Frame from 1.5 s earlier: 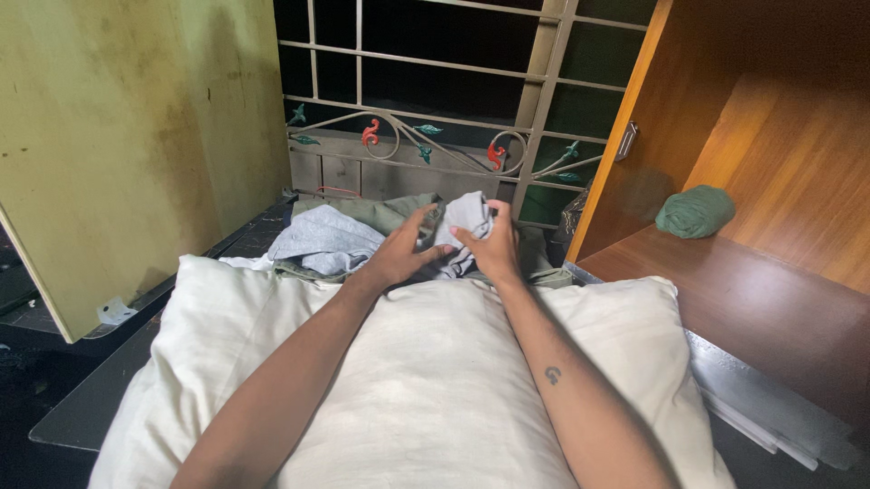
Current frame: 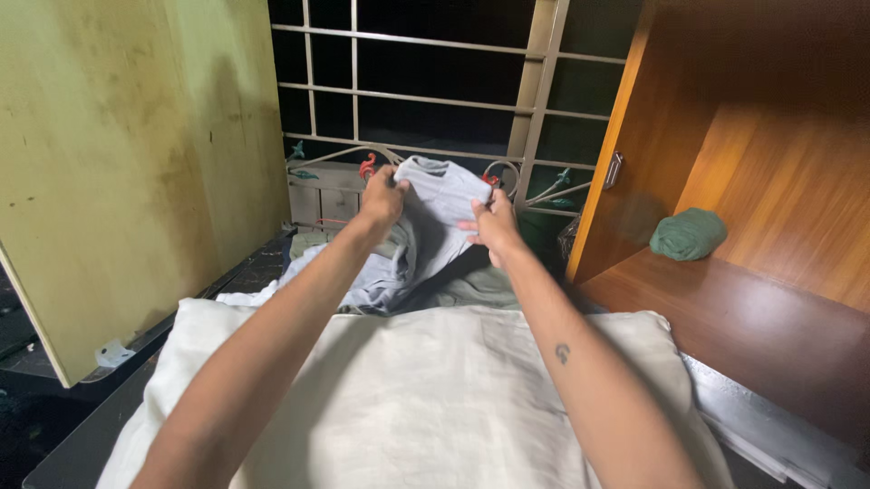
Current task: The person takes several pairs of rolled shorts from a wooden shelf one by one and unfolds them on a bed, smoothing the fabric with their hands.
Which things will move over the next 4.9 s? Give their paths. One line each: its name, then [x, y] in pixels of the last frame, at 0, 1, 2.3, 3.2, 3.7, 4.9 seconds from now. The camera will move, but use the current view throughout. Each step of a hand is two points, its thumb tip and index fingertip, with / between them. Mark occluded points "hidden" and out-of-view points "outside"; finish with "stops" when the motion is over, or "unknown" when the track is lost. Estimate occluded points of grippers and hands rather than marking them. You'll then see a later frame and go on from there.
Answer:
light grey drawstring shorts: [415, 238] [436, 154] [436, 270] [429, 263] [428, 263] [436, 154]
left hand: [406, 181]/[404, 176] [419, 46]/[431, 23] [421, 284]/[412, 263] [401, 243]/[401, 251] [355, 228]/[352, 234] outside/[322, 6]
right hand: [475, 200]/[479, 194] [507, 69]/[519, 47] [470, 263]/[484, 264] [438, 268]/[450, 257] [499, 249]/[502, 248] [589, 54]/[592, 43]

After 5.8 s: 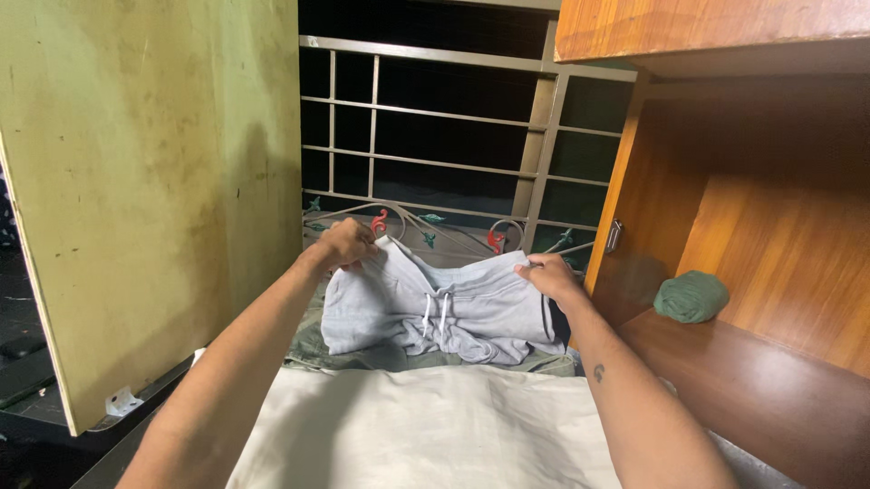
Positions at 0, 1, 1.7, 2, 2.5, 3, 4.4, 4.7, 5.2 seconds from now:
left hand: [375, 252]/[372, 246] [367, 307]/[346, 289] [358, 275]/[355, 273] [358, 260]/[354, 267] [348, 277]/[336, 252] [372, 314]/[349, 307] [365, 293]/[369, 277] [371, 309]/[366, 314] [372, 320]/[368, 294]
right hand: [516, 266]/[522, 259] [505, 313]/[503, 302] [518, 286]/[520, 278] [513, 280]/[529, 275] [518, 298]/[540, 277] [518, 322]/[534, 295] [511, 295]/[516, 280] [497, 319]/[499, 315] [496, 339]/[499, 320]

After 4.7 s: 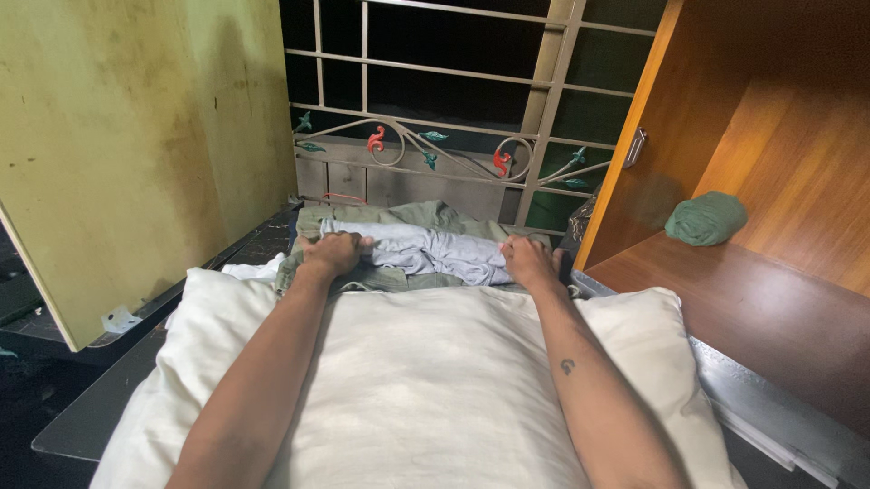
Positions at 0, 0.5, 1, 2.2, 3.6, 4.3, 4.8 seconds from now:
light grey drawstring shorts: [428, 254] [427, 252] [427, 251] [428, 169] [424, 234] stops
left hand: [365, 239]/[360, 244] [367, 250]/[362, 223] [362, 252]/[358, 216] [339, 121]/[341, 108] [359, 218]/[346, 208] [379, 265]/[376, 243] [380, 207]/[379, 198]
right hand: [501, 250]/[502, 246] [498, 271]/[503, 252] [501, 254]/[508, 234] [537, 142]/[539, 145] [500, 232]/[508, 230] [483, 280]/[479, 255] [488, 210]/[489, 215]

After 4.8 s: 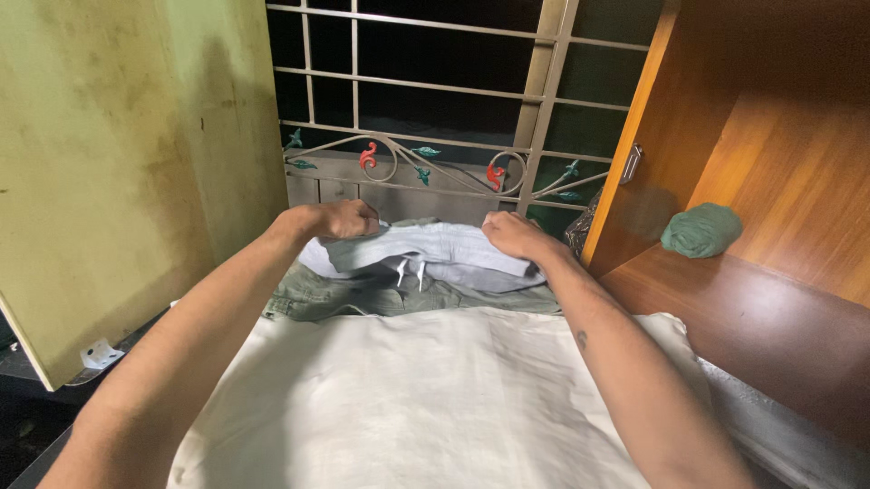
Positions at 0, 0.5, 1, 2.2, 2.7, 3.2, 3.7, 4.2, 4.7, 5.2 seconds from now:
light grey drawstring shorts: [424, 255] [424, 278] [422, 271] [431, 288] [420, 272] [419, 276] [422, 271] [418, 274] stops
left hand: [377, 227]/[375, 216] [383, 284]/[379, 278] [362, 324]/[382, 288] [429, 265]/[420, 236] [431, 299]/[412, 279] [431, 298]/[410, 278] [432, 294]/[409, 273] [512, 264]/[508, 241] [635, 299]/[634, 288] [640, 311]/[650, 293]
right hand: [489, 228]/[490, 232] [476, 284]/[474, 281] [474, 323]/[466, 295] [443, 250]/[457, 244] [441, 293]/[460, 281] [443, 296]/[459, 287] [447, 292]/[457, 288] [516, 255]/[518, 253] [649, 295]/[632, 285] [650, 285]/[654, 280]

